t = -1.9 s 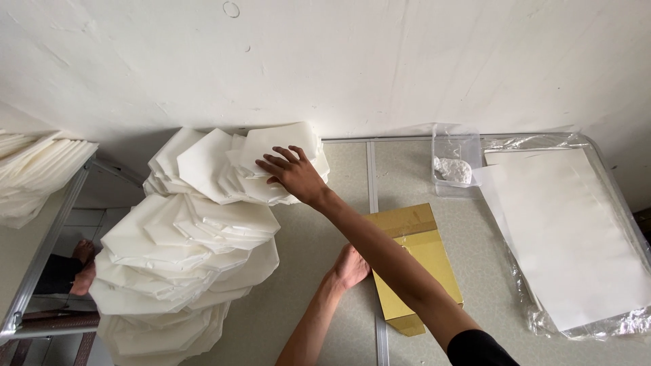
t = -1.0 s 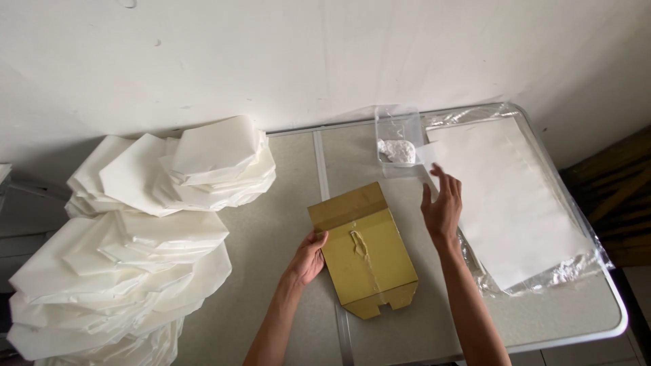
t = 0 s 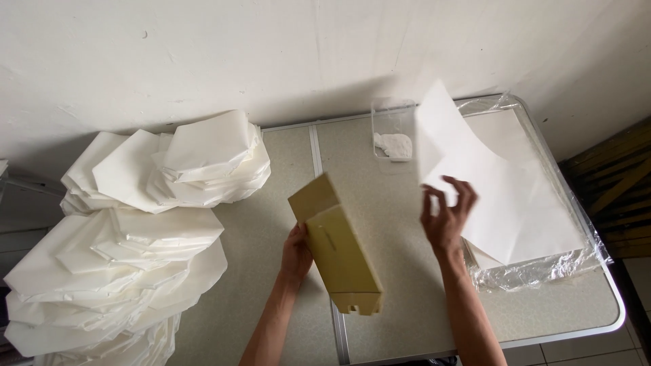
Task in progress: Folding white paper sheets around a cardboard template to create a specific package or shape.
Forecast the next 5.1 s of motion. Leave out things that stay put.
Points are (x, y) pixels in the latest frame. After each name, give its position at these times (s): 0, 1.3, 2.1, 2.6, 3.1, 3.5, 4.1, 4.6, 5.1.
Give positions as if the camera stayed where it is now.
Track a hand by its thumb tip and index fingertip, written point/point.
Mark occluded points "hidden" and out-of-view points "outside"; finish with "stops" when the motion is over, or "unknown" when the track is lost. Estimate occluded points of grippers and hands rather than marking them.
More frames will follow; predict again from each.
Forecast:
yellow cardboard template: (337, 247) (344, 231) (352, 222) (348, 216) (345, 216) (345, 218) (345, 217) (345, 215) (339, 216)
white paper sheet: (483, 183) (393, 191) (351, 273) (348, 265) stops
left hand: (305, 221)/(313, 214) (308, 223)/(305, 210) (306, 239)/(309, 220) (319, 224)/(306, 208) (322, 225)/(308, 204) (321, 225)/(307, 203) (322, 226)/(308, 206) (327, 228)/(308, 205) (346, 241)/(337, 210)
right hand: (428, 190)/(427, 190) (375, 214)/(372, 191) (377, 206)/(380, 191) (377, 209)/(377, 194) (374, 208)/(375, 204) (374, 206)/(375, 202) (375, 205)/(375, 201) (376, 203)/(376, 197) (396, 201)/(401, 189)

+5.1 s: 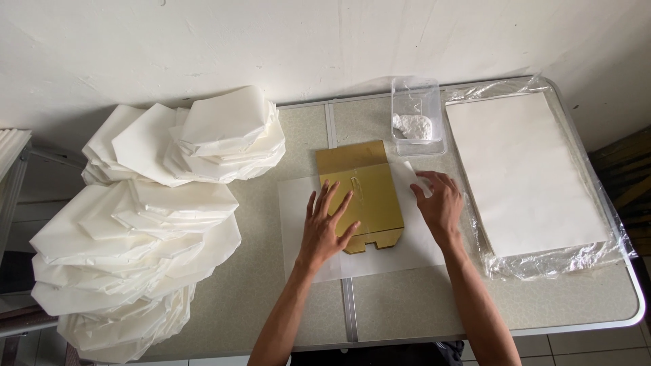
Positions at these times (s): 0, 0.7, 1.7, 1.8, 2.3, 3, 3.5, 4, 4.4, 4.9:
white paper sheet: (363, 244) (366, 246) (363, 243) (365, 244) (367, 242) (368, 240) (370, 239) (368, 236) (370, 236) (369, 231)
left hand: (360, 223)/(352, 192) (357, 230)/(350, 197) (352, 224)/(334, 186) (348, 231)/(326, 189) (357, 228)/(350, 199) (354, 226)/(350, 199) (354, 226)/(350, 198) (353, 225)/(349, 198) (354, 223)/(350, 198) (368, 184)/(377, 163)
right hand: (413, 185)/(419, 174) (416, 184)/(430, 160) (374, 197)/(373, 178) (368, 199)/(374, 174) (358, 209)/(368, 178) (372, 191)/(369, 183) (358, 204)/(355, 182) (357, 202)/(351, 179) (363, 198)/(361, 179) (367, 198)/(367, 172)

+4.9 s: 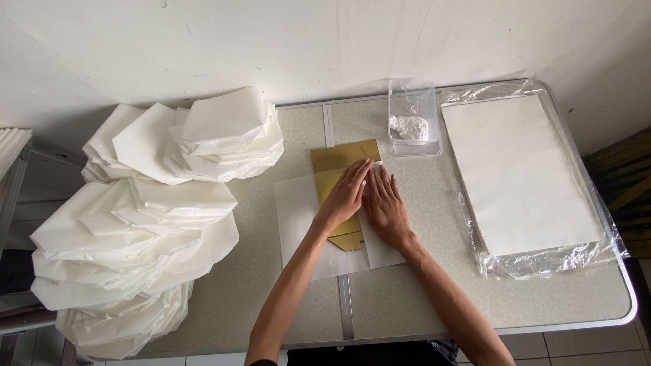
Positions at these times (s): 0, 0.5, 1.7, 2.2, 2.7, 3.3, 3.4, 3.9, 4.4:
left hand: (364, 183)/(373, 162) (361, 180)/(376, 164) (350, 184)/(342, 165) (368, 220)/(359, 191) (366, 220)/(359, 192) (365, 218)/(358, 190) stops
right hand: (363, 196)/(364, 171) (373, 196)/(398, 162) (374, 208)/(375, 197) (380, 196)/(382, 190) (399, 155)/(419, 133) (357, 185)/(350, 165) (356, 184)/(351, 166) (357, 185)/(353, 172) (356, 185)/(351, 175)

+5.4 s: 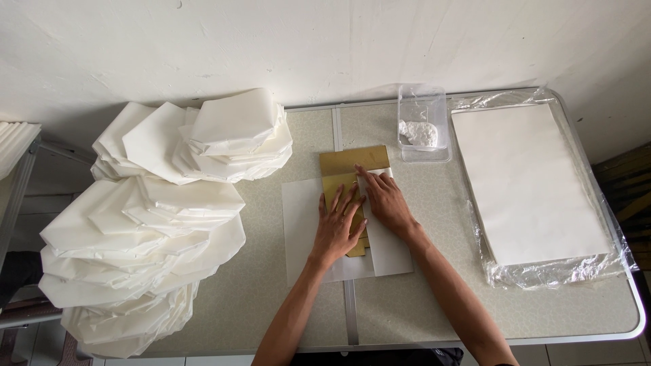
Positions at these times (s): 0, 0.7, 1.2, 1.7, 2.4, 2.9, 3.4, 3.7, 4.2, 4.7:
yellow cardboard template: (353, 188) (353, 188) (353, 188) (353, 188) (353, 189) (351, 167) (352, 159) stops
white paper sheet: (371, 229) (371, 229) (371, 229) (371, 229) (370, 229) (364, 199) (367, 193) stops
left hand: (367, 219)/(367, 198) (366, 219)/(366, 197) (366, 219)/(366, 198) (366, 220)/(366, 198) (370, 221)/(366, 199) (370, 197)/(360, 171) (367, 186)/(360, 164) stops
right hand: (368, 188)/(357, 168) (368, 188)/(355, 169) (373, 189)/(360, 168) (376, 189)/(360, 169) (391, 180)/(382, 167) (369, 201)/(366, 200) (373, 223)/(369, 219) (372, 230)/(370, 227) (370, 229)/(368, 221) (379, 233)/(369, 218)

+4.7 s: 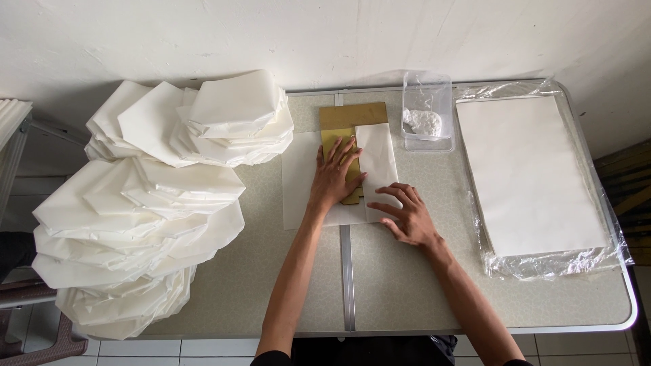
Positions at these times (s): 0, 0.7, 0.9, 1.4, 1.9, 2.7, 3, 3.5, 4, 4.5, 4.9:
yellow cardboard template: (354, 146) (354, 146) (354, 146) (354, 146) (354, 146) (358, 172) stops
white paper sheet: (368, 181) (368, 181) (368, 181) (368, 181) (368, 181) (368, 203) stops
left hand: (367, 174)/(362, 151) (367, 174)/(362, 152) (367, 174)/(362, 152) (366, 174)/(362, 152) (366, 175)/(361, 153) (376, 210)/(363, 175) stops
right hand: (379, 221)/(369, 206) (384, 232)/(374, 218) (375, 219)/(370, 205) (380, 228)/(374, 219) (370, 231)/(369, 226) (390, 194)/(383, 189) (404, 167)/(405, 154) (416, 145)/(428, 133) (451, 140)/(428, 135) (377, 190)/(370, 184) (378, 190)/(366, 185)

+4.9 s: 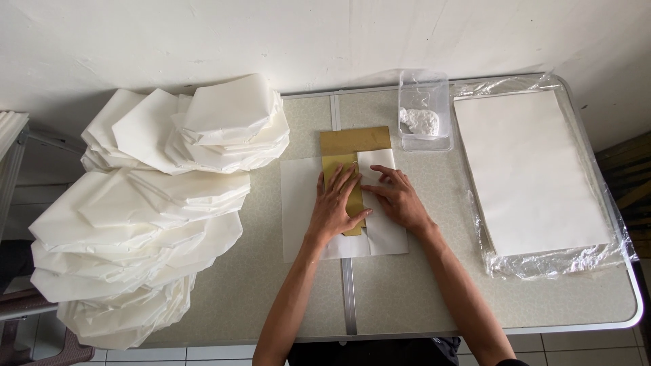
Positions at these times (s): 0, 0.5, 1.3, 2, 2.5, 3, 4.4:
left hand: (373, 212)/(361, 176) (373, 212)/(361, 176) (352, 194)/(362, 178) (333, 182)/(336, 166) (367, 198)/(371, 178) (364, 200)/(372, 188) (353, 190)/(366, 185)
right hand: (376, 192)/(364, 188) (386, 187)/(365, 193) (387, 188)/(364, 197) (417, 173)/(406, 162) (405, 161)/(408, 146) (419, 144)/(435, 135) (375, 204)/(368, 202)

